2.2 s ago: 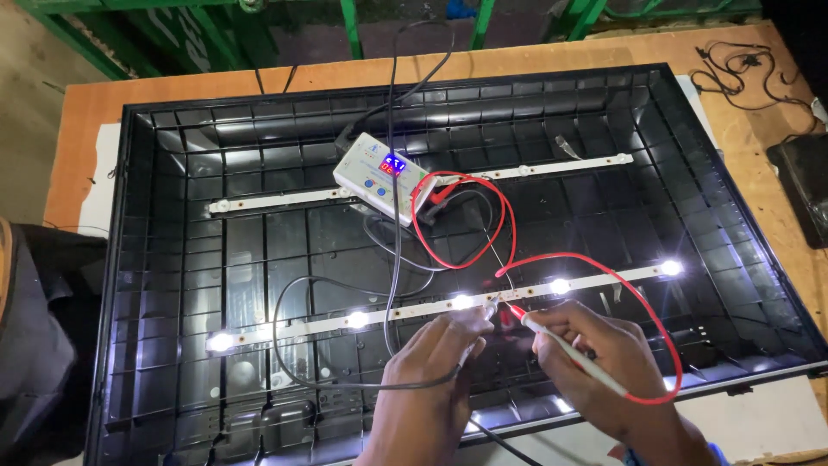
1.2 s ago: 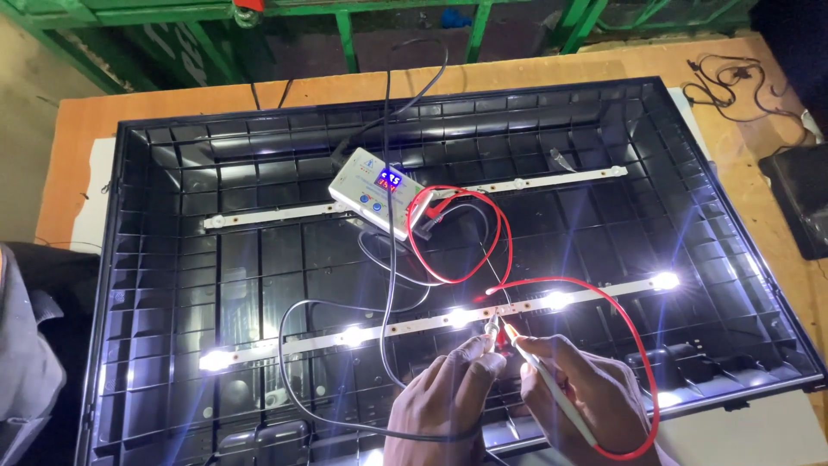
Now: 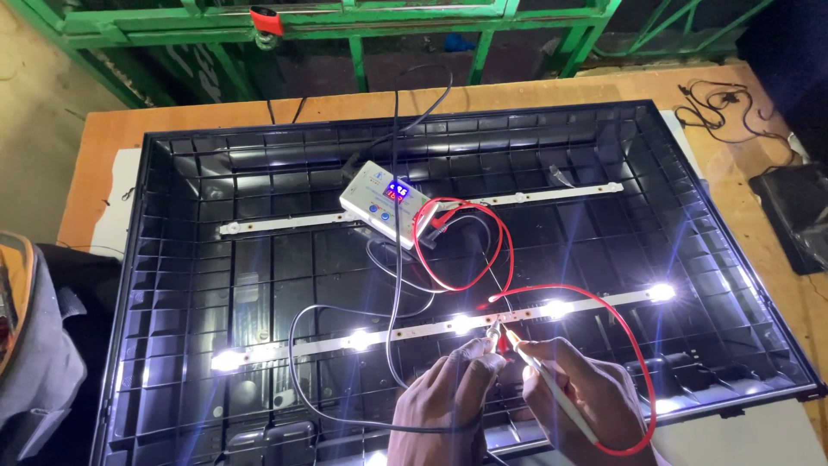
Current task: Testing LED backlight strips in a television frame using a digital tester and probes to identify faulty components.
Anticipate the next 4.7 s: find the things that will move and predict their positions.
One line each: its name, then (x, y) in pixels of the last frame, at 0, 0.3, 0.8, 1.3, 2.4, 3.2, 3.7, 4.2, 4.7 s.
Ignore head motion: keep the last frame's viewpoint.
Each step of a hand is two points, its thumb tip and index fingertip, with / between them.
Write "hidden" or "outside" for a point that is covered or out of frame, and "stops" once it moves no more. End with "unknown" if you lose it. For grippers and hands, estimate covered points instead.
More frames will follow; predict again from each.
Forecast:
test probe with red lead: (551, 386) (551, 386) (551, 385) (551, 385) (551, 386) (552, 387) (646, 321) (484, 207) (533, 234)
test probe with black lead: (485, 352) (484, 353) (484, 354) (485, 353) (484, 352) (486, 352) (465, 352) (353, 220) (418, 187)
left hand: (479, 401)/(499, 362) (476, 410)/(501, 362) (477, 397)/(499, 361) (485, 391)/(499, 362) (468, 404)/(498, 362) (470, 409)/(500, 361) (439, 413)/(476, 354) (389, 219)/(392, 197) (434, 186)/(436, 182)
right hand: (532, 382)/(518, 354) (532, 381)/(516, 353) (534, 382)/(518, 355) (536, 384)/(517, 351) (526, 389)/(517, 356) (529, 389)/(520, 357) (598, 312)/(579, 301) (469, 208)/(461, 183) (508, 229)/(497, 210)

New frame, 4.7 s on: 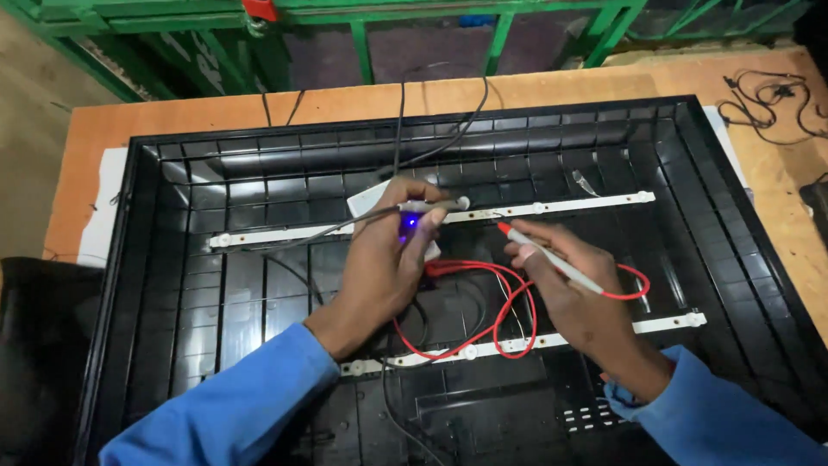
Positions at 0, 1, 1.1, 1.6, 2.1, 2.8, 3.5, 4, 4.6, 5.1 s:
test probe with red lead: (551, 258) (534, 254) (534, 254) (535, 253) (540, 250) (541, 248) (597, 276) (621, 352) (607, 354) (604, 353)
left hand: (438, 209)/(441, 201) (440, 217)/(442, 205) (440, 217)/(441, 205) (441, 223)/(442, 212) (440, 225)/(441, 212) (437, 225)/(440, 212) (442, 226)/(443, 219) stops
right hand: (522, 251)/(510, 227) (514, 246)/(503, 225) (513, 245)/(502, 224) (512, 246)/(501, 229) (512, 240)/(503, 226) (515, 236)/(505, 222) (558, 272)/(537, 261) (579, 353)/(571, 352) (566, 353)/(553, 348) (564, 353)/(551, 351)

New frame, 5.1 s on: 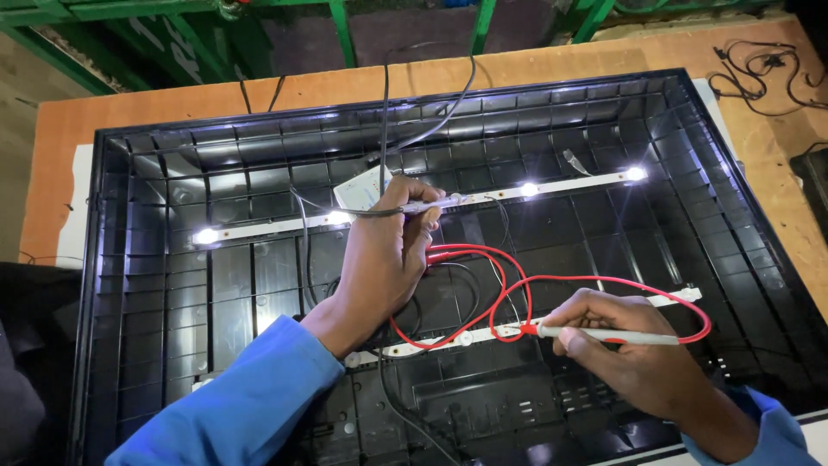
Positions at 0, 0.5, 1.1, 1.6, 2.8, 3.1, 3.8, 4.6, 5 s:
test probe with red lead: (602, 334) (605, 340) (601, 342) (622, 335) (611, 348) (611, 346) (613, 350) stops
right hand: (561, 335)/(548, 334) (567, 340)/(553, 339) (561, 344)/(551, 344) (585, 331)/(568, 328) (573, 343)/(565, 343) (572, 339)/(564, 348) (572, 339)/(562, 350) (574, 345)/(564, 354) (573, 346)/(561, 354)

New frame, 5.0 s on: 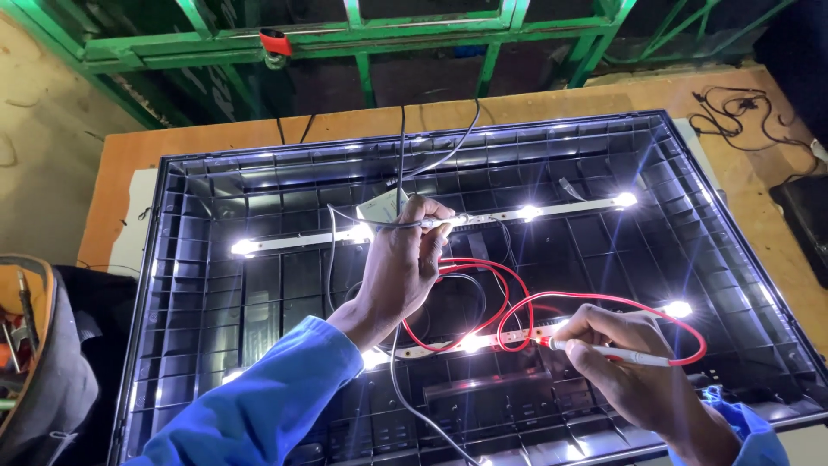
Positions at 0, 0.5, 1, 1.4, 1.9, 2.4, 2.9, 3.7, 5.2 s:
white digital LED tester: (386, 212) (386, 212) (386, 212) (386, 212) (386, 212) (386, 212) (392, 221) (683, 289) (665, 289)
test probe with red lead: (605, 352) (604, 364) (598, 372) (664, 366) (591, 305) (339, 338) (271, 356) (522, 272) (622, 235)
test probe with black lead: (433, 223) (431, 221) (430, 220) (415, 218) (388, 293) (314, 320) (242, 334) (507, 271) (614, 226)
left hand: (444, 230)/(446, 218) (444, 228)/(446, 217) (442, 224)/(444, 217) (427, 222)/(421, 212) (398, 316)/(413, 318) (322, 289)/(334, 304) (264, 290)/(275, 299) (646, 385)/(565, 275) (672, 237)/(631, 232)
right hand: (569, 345)/(559, 355) (568, 356)/(562, 361) (566, 364)/(557, 361) (620, 366)/(604, 366) (567, 350)/(587, 379) (422, 294)/(433, 329) (376, 259)/(419, 201) (598, 344)/(708, 245) (683, 330)/(684, 250)

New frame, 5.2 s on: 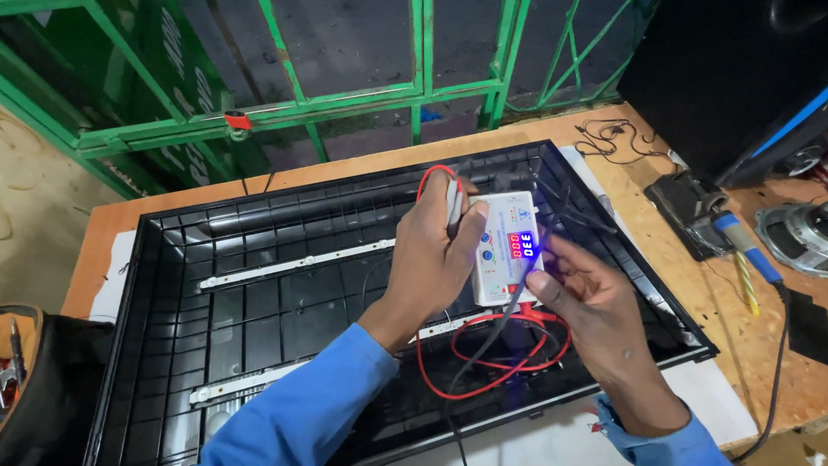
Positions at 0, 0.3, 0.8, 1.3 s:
white digital LED tester: (505, 249) (505, 249) (505, 246) (553, 195)
test probe with red lead: (457, 210) (458, 212) (448, 203) (478, 187)
test probe with black lead: (450, 205) (452, 206) (440, 199) (469, 154)
left hand: (480, 204)/(467, 209) (481, 207)/(465, 214) (476, 199)/(459, 204) (534, 157)/(482, 171)
right hand: (530, 280)/(535, 229) (536, 278)/(541, 236) (536, 269)/(540, 231) (671, 219)/(653, 213)

